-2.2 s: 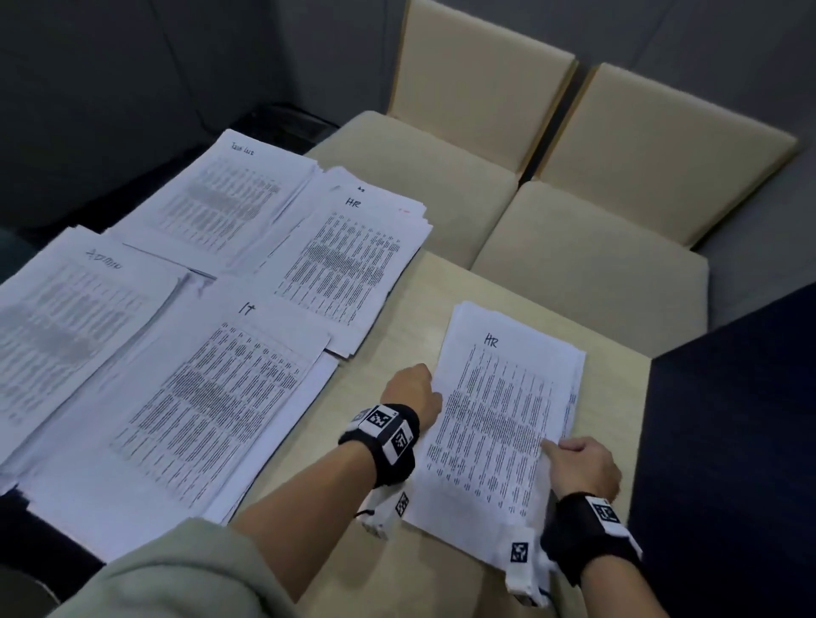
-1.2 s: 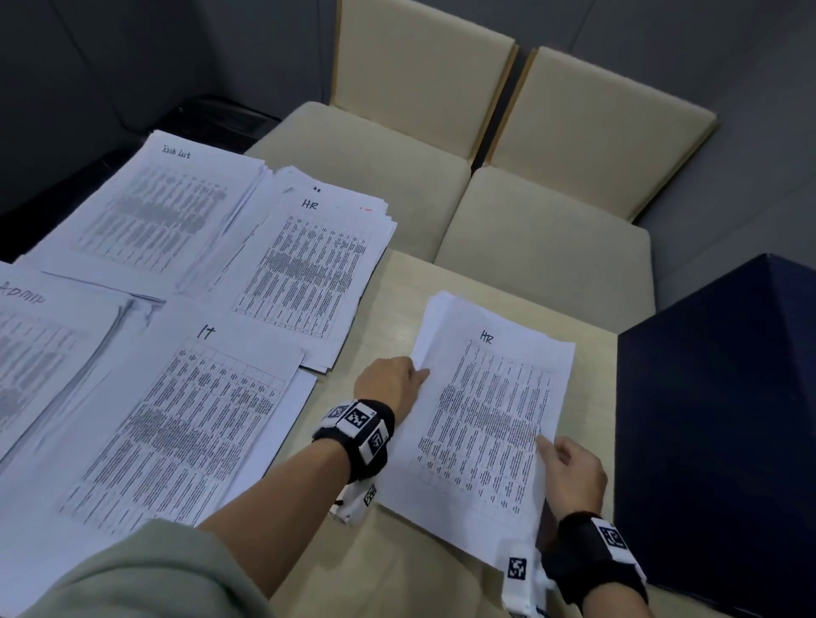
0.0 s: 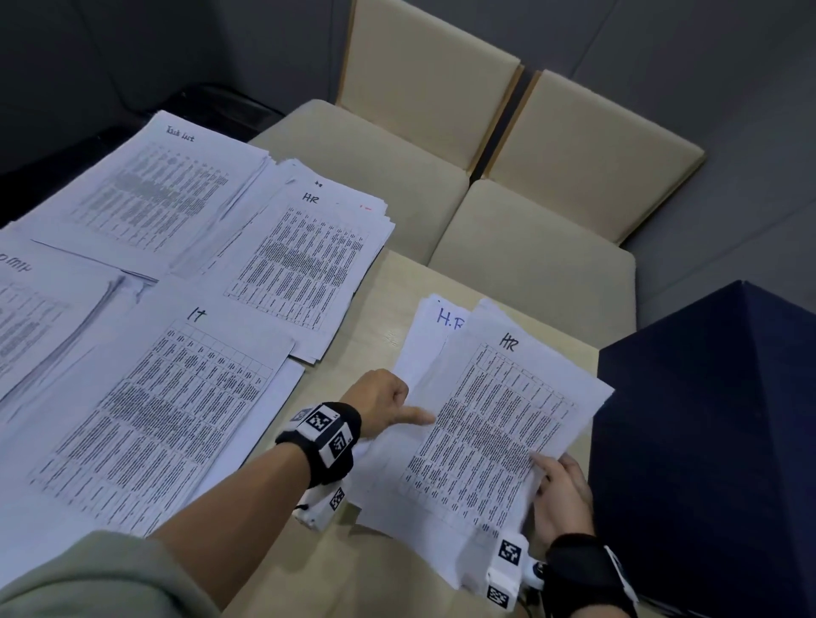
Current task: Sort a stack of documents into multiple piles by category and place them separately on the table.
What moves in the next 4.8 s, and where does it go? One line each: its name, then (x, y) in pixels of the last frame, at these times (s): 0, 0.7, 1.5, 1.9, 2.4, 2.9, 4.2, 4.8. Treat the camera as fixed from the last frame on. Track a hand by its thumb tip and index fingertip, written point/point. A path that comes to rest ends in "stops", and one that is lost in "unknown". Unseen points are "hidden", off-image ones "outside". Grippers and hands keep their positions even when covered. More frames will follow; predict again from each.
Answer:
thin bunch of HR sheets: (485, 440) (479, 453) (461, 460) (465, 479) (461, 469) (473, 472) (469, 462) (465, 464)
left hand: (434, 417)/(389, 404) (390, 360)/(381, 375) (404, 384)/(412, 386) (399, 384)/(387, 374) (404, 368)/(389, 351) (421, 383)/(407, 390) (413, 388)/(413, 384) (386, 366)/(388, 361)
right hand: (534, 458)/(539, 446) (538, 466)/(544, 444) (510, 460)/(526, 445) (542, 464)/(538, 458) (533, 462)/(538, 459) (546, 479)/(547, 474) (534, 477)/(542, 476) (529, 463)/(527, 448)

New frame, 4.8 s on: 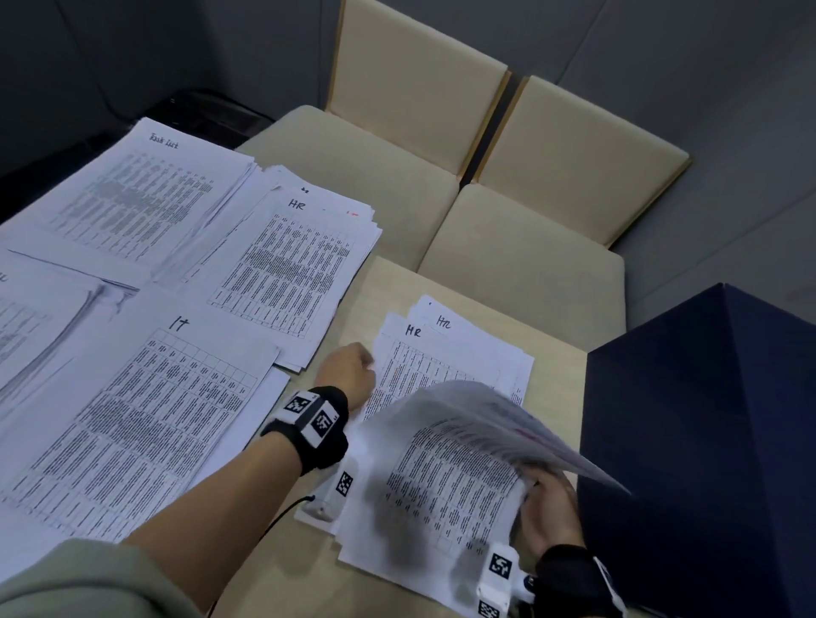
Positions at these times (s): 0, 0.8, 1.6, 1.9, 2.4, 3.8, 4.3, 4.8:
left hand: (372, 373)/(374, 368) (416, 390)/(376, 381) (401, 386)/(425, 389) (396, 389)/(376, 373) (403, 404)/(408, 391) (388, 404)/(412, 407) (388, 378)/(372, 388) (377, 379)/(383, 371)
right hand: (517, 468)/(515, 454) (524, 476)/(530, 474) (518, 450)/(510, 439) (530, 468)/(527, 455) (521, 466)/(519, 457) (540, 488)/(545, 490) (527, 472)/(530, 458) (532, 459)/(534, 452)

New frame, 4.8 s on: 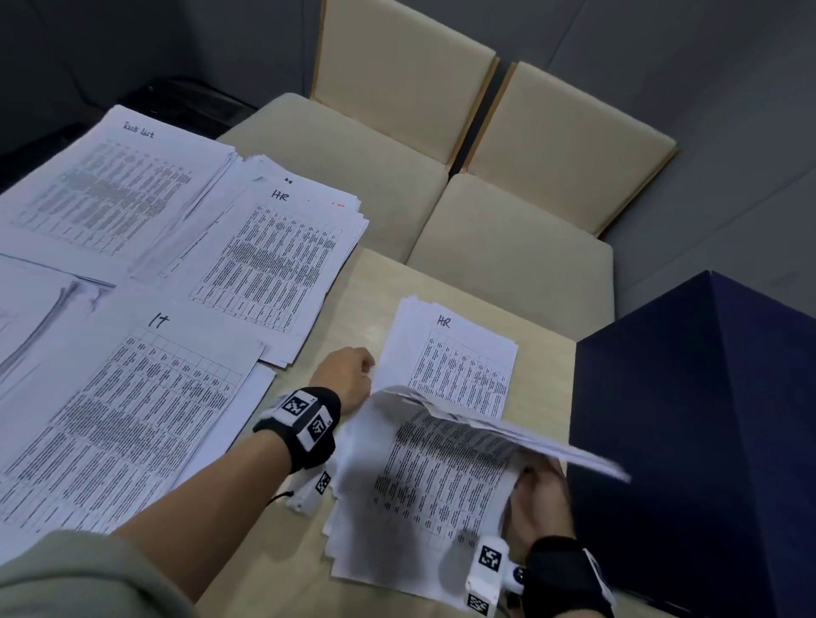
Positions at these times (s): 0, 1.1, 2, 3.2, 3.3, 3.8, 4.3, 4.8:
thin bunch of HR sheets: (440, 471) (440, 465) (512, 334) (263, 247) (268, 248) (251, 247) hidden hidden
thin bunch of Task List sheets: hidden (438, 450) (438, 450) (438, 450) (438, 450) (453, 427) (444, 445) (449, 428)
left hand: (366, 374)/(372, 365) (369, 377)/(389, 372) (448, 324)/(432, 299) (216, 236)/(206, 231) (218, 244)/(199, 211) (377, 364)/(357, 347) (386, 401)/(379, 389) (419, 415)/(412, 408)
right hand: (522, 449)/(523, 443) (528, 441)/(517, 440) (570, 363)/(585, 344) (467, 406)/(498, 420) (469, 407)/(497, 419) (510, 422)/(499, 440) (525, 472)/(524, 454) (520, 452)/(524, 444)

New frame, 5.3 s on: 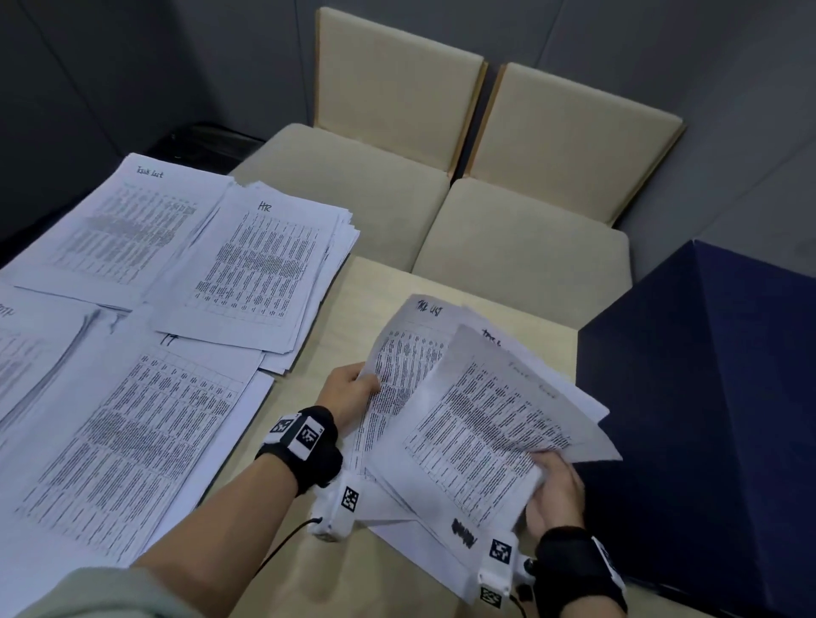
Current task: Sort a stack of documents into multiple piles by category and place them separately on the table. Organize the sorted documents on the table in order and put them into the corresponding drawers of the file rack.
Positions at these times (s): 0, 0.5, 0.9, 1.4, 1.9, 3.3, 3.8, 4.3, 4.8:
thin bunch of Task List sheets: (474, 440) (468, 449) (483, 461) (498, 464) (487, 308) (61, 209) (106, 222) hidden hidden
IT paper stack: (125, 456) (125, 456) (125, 456) (125, 456) (125, 456) (125, 456) (125, 456) (140, 465) (168, 512)
left hand: (373, 388)/(382, 392) (390, 400)/(388, 400) (383, 391)/(387, 382) (408, 416)/(392, 410) (414, 308)/(411, 290) outside (42, 236)/(3, 212) (104, 411)/(78, 370) (116, 455)/(111, 416)
right hand: (528, 458)/(530, 450) (542, 424)/(521, 432) (527, 473)/(540, 463) (536, 494)/(544, 491) (518, 357)/(525, 332) (283, 469)/(283, 467) (291, 459)/(292, 442) (221, 435)/(245, 451) (213, 459)/(272, 450)

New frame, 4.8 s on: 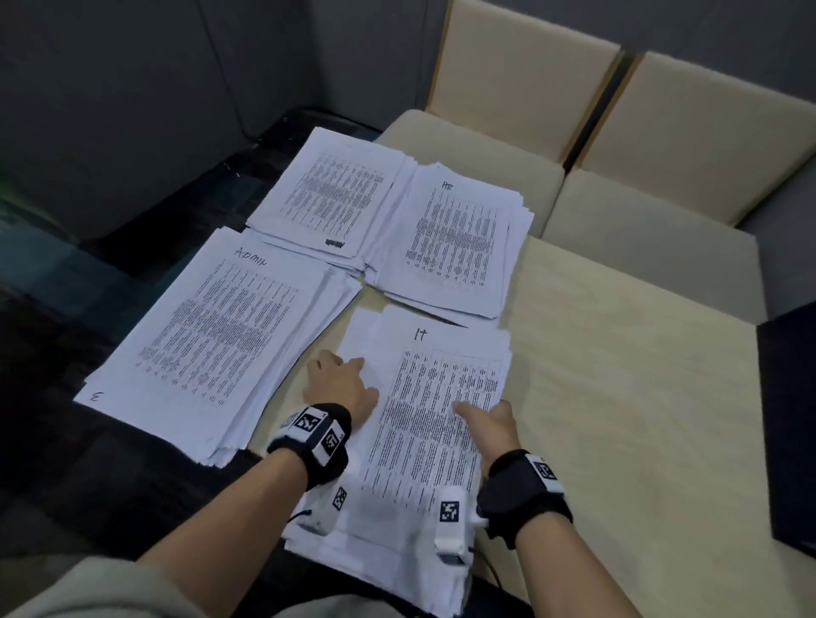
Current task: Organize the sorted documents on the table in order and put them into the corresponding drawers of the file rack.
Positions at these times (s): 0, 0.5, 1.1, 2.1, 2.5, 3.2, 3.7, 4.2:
IT paper stack: (414, 440) (510, 492) outside (708, 316) (632, 379) (655, 374) (638, 363) (630, 361)
left hand: (371, 387)/(356, 356) (451, 442)/(424, 418) (682, 334)/(644, 294) (541, 292)/(531, 264) (541, 362)/(547, 333) (556, 264)/(539, 278) (577, 321)/(545, 299) (555, 319)/(552, 320)
right hand: (454, 400)/(486, 401) (554, 458)/(550, 450) outside (809, 385)/(811, 364) (675, 431)/(686, 421) (730, 418)/outside (706, 421)/(722, 394) (678, 434)/(684, 420)

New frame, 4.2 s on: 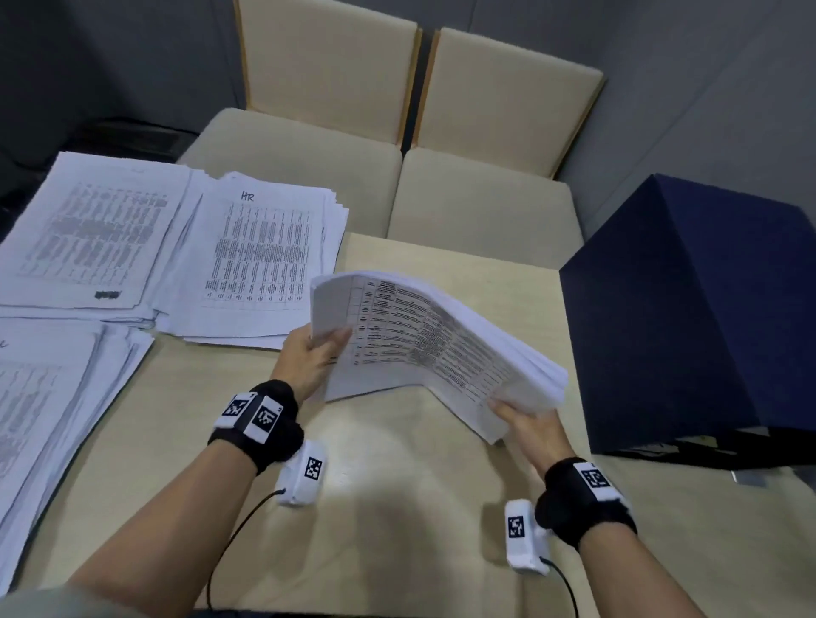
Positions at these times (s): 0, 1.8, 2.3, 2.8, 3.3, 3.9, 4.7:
IT paper stack: (433, 347) outside hidden hidden hidden hidden hidden
thick HR paper stack: (258, 259) (258, 259) (258, 259) (258, 259) (258, 259) (271, 261) (280, 190)
left hand: (351, 327)/(356, 326) (694, 532)/(664, 541) unknown
right hand: (490, 401)/(496, 385) outside unknown

